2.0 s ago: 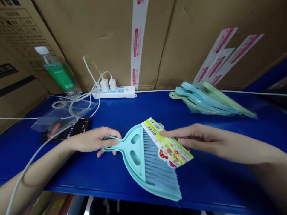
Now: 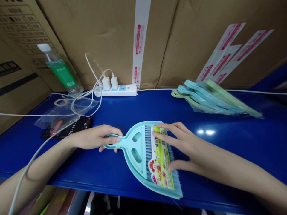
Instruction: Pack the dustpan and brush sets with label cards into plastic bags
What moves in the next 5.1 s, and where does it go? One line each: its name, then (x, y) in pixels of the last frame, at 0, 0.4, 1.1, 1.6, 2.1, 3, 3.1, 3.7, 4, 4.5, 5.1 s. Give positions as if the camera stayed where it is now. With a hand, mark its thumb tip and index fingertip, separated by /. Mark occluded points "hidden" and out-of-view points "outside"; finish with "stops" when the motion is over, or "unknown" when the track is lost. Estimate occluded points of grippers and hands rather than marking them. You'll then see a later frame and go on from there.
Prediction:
light blue dustpan and brush set: (145, 153) (145, 154) (149, 151) (151, 148) (152, 148) (148, 140) (149, 140) (156, 134) (158, 131) (163, 122) (162, 122)
colorful label card: (161, 157) (161, 157) (165, 155) (162, 144) (163, 147) (162, 133) (163, 133) (170, 127) (171, 123) (177, 115) (177, 115)
clear plastic bag: (67, 110) (67, 110) (67, 110) (67, 110) (67, 110) (63, 114) (62, 113) (85, 107) (93, 110) (96, 117) (101, 118)
left hand: (124, 142)/(120, 149) (124, 141)/(123, 146) (126, 135)/(130, 139) (125, 130)/(132, 133) (118, 127)/(123, 127) (79, 114)/(85, 112) (79, 114)/(85, 113) (95, 118)/(99, 121) (107, 125)/(111, 126) (118, 140)/(116, 145) (115, 138)/(120, 139)
right hand: (163, 165)/(149, 135) (159, 124)/(151, 121) (155, 151)/(143, 123) (149, 176)/(135, 136) (152, 178)/(136, 134) (146, 175)/(136, 161) (147, 173)/(136, 161) (151, 159)/(142, 151) (154, 153)/(146, 147) (159, 139)/(152, 133) (159, 138)/(152, 133)

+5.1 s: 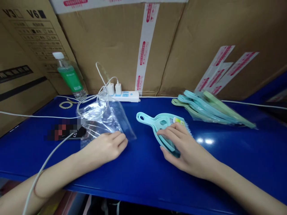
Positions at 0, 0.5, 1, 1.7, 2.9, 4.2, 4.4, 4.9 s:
light blue dustpan and brush set: (165, 128) (163, 129) (161, 133) (164, 135) (163, 139) (161, 150) (159, 149) (154, 145)
colorful label card: (178, 122) (177, 123) (175, 127) (181, 130) (181, 134) (173, 147) (171, 147) (166, 142)
clear plastic bag: (105, 122) (120, 137) (121, 139) (119, 138) (124, 141) (126, 143) (125, 143) (121, 144)
left hand: (119, 142)/(124, 142) (123, 150)/(136, 143) (126, 147)/(137, 146) (133, 150)/(131, 151) (138, 151)/(138, 148) (131, 148)/(141, 144) (129, 145)/(139, 142) (115, 127)/(120, 123)
right hand: (161, 143)/(155, 138) (159, 146)/(152, 140) (159, 151)/(151, 146) (163, 156)/(158, 157) (163, 164)/(157, 163) (168, 124)/(167, 126) (169, 126)/(162, 118) (167, 134)/(158, 116)

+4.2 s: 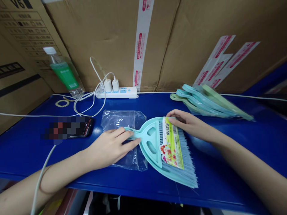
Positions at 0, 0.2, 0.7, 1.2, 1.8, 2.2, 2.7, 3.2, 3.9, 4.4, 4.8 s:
light blue dustpan and brush set: (159, 145) (157, 145) (152, 141) (151, 137) (150, 138) (149, 139) (149, 138) (146, 138) (147, 138) (142, 140) (143, 139)
colorful label card: (171, 142) (169, 142) (164, 138) (165, 137) (160, 141) (160, 142) (164, 141) (160, 141) (159, 141) stops
clear plastic bag: (124, 139) (123, 139) (119, 140) (116, 137) (116, 136) (119, 135) (119, 136) (121, 140) (128, 141) (130, 143) (130, 143)
left hand: (129, 144)/(139, 140) (127, 142)/(137, 138) (112, 123)/(117, 119) (113, 128)/(115, 126) (134, 163)/(140, 161) (137, 165)/(140, 163) (137, 168)/(140, 165) (132, 168)/(136, 164) (113, 124)/(113, 129) (101, 118)/(101, 125) (79, 120)/(79, 125)
right hand: (166, 119)/(165, 121) (167, 121)/(160, 114) (165, 129)/(156, 111) (167, 126)/(156, 114) (166, 127)/(155, 116) (162, 134)/(156, 121) (164, 132)/(156, 120) (162, 133)/(154, 121) (162, 132)/(154, 121) (159, 133)/(155, 125) (161, 133)/(155, 125)

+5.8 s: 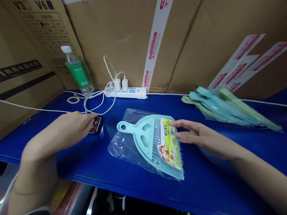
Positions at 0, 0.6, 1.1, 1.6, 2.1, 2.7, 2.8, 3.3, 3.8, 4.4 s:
light blue dustpan and brush set: (153, 142) (154, 140) (143, 136) (143, 137) (143, 136) (143, 136) (142, 136) (136, 135) (138, 135) (144, 135)
colorful label card: (170, 144) (170, 143) (168, 144) (159, 143) (155, 140) (153, 141) (153, 140) (146, 139) (147, 138) (150, 140)
clear plastic bag: (141, 143) (141, 143) (141, 143) (141, 143) (141, 143) (141, 143) (141, 143) (146, 143) (148, 143) (155, 147)
left hand: (92, 121)/(94, 121) (120, 122)/(115, 129) (111, 118)/(106, 127) (111, 118)/(106, 126) (111, 118)/(107, 126) (111, 118)/(106, 126) (111, 118)/(106, 126) (104, 117)/(101, 123) (135, 150)/(138, 144) (130, 148)/(135, 162)
right hand: (175, 133)/(166, 127) (175, 133)/(168, 127) (173, 137)/(165, 129) (166, 139)/(157, 126) (163, 135)/(160, 123) (164, 138)/(156, 124) (165, 138)/(157, 120) (164, 141)/(160, 124) (168, 131)/(162, 122) (178, 127)/(175, 127)

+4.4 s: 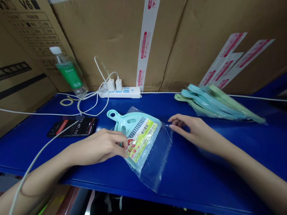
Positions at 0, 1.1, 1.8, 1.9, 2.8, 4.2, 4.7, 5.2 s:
light blue dustpan and brush set: (136, 135) (146, 131) stops
colorful label card: (142, 140) (148, 139) stops
clear plastic bag: (143, 146) (149, 144) (150, 144) (150, 143) (147, 134) stops
left hand: (122, 148)/(128, 162) (119, 130)/(123, 135) (121, 156)/(131, 155) (123, 163)/(130, 158) (131, 147)/(126, 151) (125, 137)/(128, 137) (123, 137)/(140, 141) (126, 138)/(145, 140)
right hand: (169, 125)/(167, 125) (175, 149)/(167, 144) (182, 163)/(177, 156) unknown

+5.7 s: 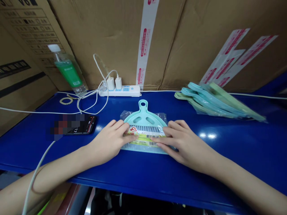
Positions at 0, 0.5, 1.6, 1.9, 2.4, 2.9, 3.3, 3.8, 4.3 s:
left hand: (124, 135)/(138, 136) (114, 130)/(127, 137) (123, 130)/(120, 134) (120, 130)/(121, 131) (119, 130)/(121, 131) (118, 130)/(121, 133) (120, 130)/(122, 131) (119, 131)/(122, 134) (119, 130)/(121, 133)
right hand: (158, 141)/(151, 142) (165, 140)/(166, 148) (162, 135)/(172, 138) (164, 136)/(172, 135) (165, 136)/(171, 136) (165, 138)/(171, 138) stops

